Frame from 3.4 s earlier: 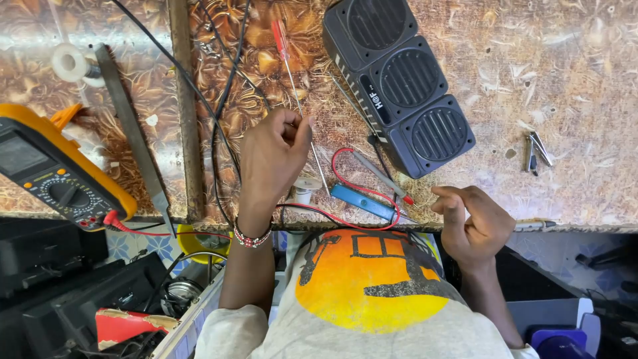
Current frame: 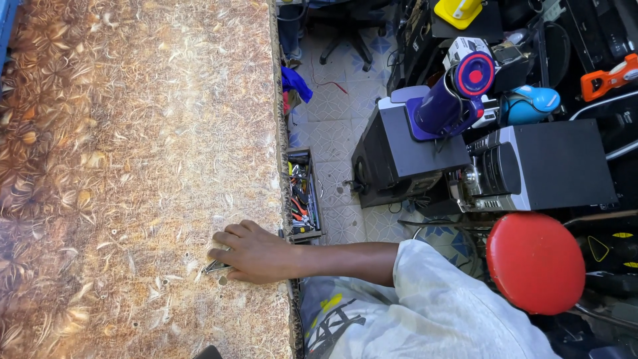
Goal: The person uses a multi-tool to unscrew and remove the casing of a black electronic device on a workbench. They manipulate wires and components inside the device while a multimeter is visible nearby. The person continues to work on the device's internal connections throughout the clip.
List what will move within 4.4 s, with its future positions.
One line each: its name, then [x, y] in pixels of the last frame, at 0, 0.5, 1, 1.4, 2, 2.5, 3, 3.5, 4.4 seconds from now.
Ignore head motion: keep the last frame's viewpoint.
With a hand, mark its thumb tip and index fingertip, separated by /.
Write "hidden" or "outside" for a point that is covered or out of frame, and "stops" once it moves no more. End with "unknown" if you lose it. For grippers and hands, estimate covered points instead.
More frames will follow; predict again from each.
right hand: [225, 277]/[213, 255] [224, 295]/[199, 272] [216, 298]/[208, 283] outside/[175, 329] outside outside outside outside outside

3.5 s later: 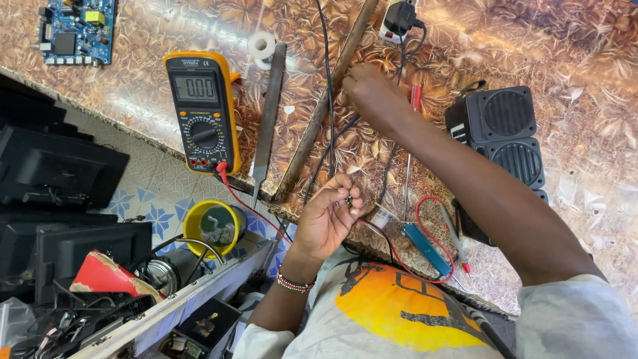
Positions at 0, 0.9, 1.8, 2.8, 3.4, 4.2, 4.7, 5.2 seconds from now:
black three-grille portable speaker: [503, 162] [503, 162] [503, 162] [522, 167] [535, 194] stops
teal folding multi-tool: [427, 249] [427, 249] [442, 242] [560, 247] outside [578, 350] [577, 348] [635, 345]
left hand: [346, 194]/[346, 188] [355, 144]/[360, 146] [345, 134]/[346, 128] [492, 222]/[490, 225] [478, 229]/[476, 239] [498, 233]/[501, 253] [494, 235]/[498, 252] [532, 266]/[536, 268]
right hand: [354, 94]/[353, 97] [448, 230]/[447, 215] [450, 260]/[455, 241] [557, 245]/[555, 237] outside/[627, 301] [539, 322]/[581, 323] [540, 320]/[578, 320] [599, 324]/[619, 319]

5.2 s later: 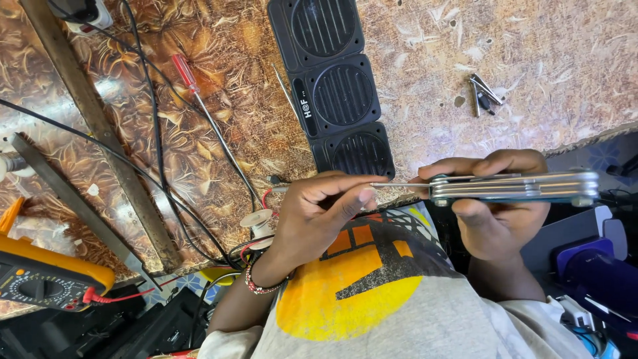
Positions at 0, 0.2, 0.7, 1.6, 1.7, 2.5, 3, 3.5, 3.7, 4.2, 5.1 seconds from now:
teal folding multi-tool: [513, 188] [527, 185] [492, 210] [444, 208] [433, 221] [441, 221] [448, 217] [431, 211] [433, 222] [436, 212] [437, 214]
left hand: [369, 189]/[383, 177] [378, 188]/[385, 175] [388, 181]/[387, 172] [394, 182]/[395, 183] [393, 184]/[395, 184] [403, 211]/[431, 175] [406, 210]/[432, 180] [407, 207]/[420, 177] [392, 190]/[417, 179] [392, 187]/[380, 200] [392, 186]/[399, 187]
right hand: [459, 203]/[484, 173] [471, 200]/[494, 170] [432, 219]/[460, 186] [399, 230]/[426, 183] [463, 242]/[434, 212] [481, 247]/[436, 242] [489, 255]/[429, 223] [437, 269]/[462, 214] [416, 273]/[470, 211] [421, 265]/[515, 231] [494, 273]/[433, 234]

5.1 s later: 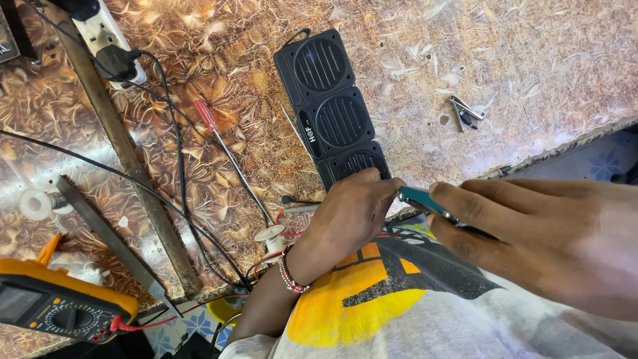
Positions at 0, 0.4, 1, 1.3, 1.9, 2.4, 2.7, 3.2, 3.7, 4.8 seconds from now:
teal folding multi-tool: [429, 203] [425, 199] [425, 205] [424, 197] [419, 187] [428, 214] [461, 122] [396, 125] [405, 118] [405, 118]
bunch of small screws: hidden hidden hidden hidden hidden hidden hidden [322, 188] [336, 211] hidden
left hand: [392, 195]/[399, 196] [392, 193]/[381, 208] [389, 194]/[406, 186] [396, 192]/[401, 200] [391, 196]/[394, 204] [371, 180]/[386, 161] [342, 173]/[360, 160] [316, 172]/[331, 147] [335, 178]/[357, 163] [331, 218]/[339, 219]
right hand: [486, 253]/[429, 225] [421, 243]/[490, 209] [418, 255]/[490, 216] [494, 252]/[438, 224] [433, 216]/[427, 192] [426, 216]/[437, 217] [467, 139]/[494, 127] [397, 144]/[416, 148] [342, 200]/[344, 183] [340, 226]/[336, 212]

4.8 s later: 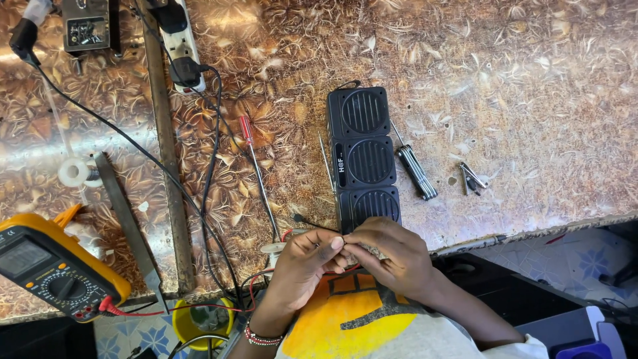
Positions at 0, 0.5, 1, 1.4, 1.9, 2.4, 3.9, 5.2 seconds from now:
left hand: [338, 243]/[345, 245] [342, 245]/[335, 251] [339, 237]/[334, 238] [342, 238]/[336, 238] [343, 237]/[336, 237] [344, 236]/[337, 242] [343, 235]/[335, 243] [339, 244]/[352, 271]
right hand: [347, 250]/[347, 236] [361, 230]/[358, 230] [359, 229]/[357, 232] [358, 234]/[355, 235] [365, 241]/[357, 235] [362, 238]/[358, 232] [365, 230]/[368, 235] [343, 254]/[336, 235]

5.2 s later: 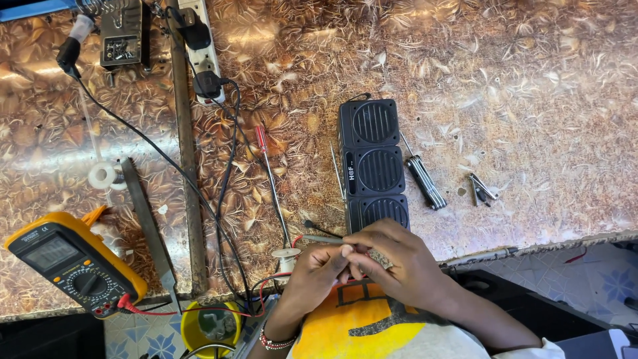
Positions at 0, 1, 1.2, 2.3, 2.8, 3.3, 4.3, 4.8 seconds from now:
teal folding multi-tool: [426, 182] [426, 182] [426, 182] [426, 182] [479, 168] [414, 187] [375, 187] [377, 187]
left hand: [349, 249]/[362, 276] [344, 233]/[345, 255] [355, 224]/[344, 225] [360, 209]/[353, 185] [365, 201]/[360, 185] [364, 202]/[360, 187] [364, 202]/[358, 186] [357, 188]/[341, 208]
right hand: [353, 258]/[347, 239] [388, 194]/[389, 186] [367, 193]/[367, 187] [432, 200]/[445, 171] [491, 181]/[493, 164] [433, 194]/[413, 178] [350, 206]/[407, 185] [465, 188]/[383, 189]

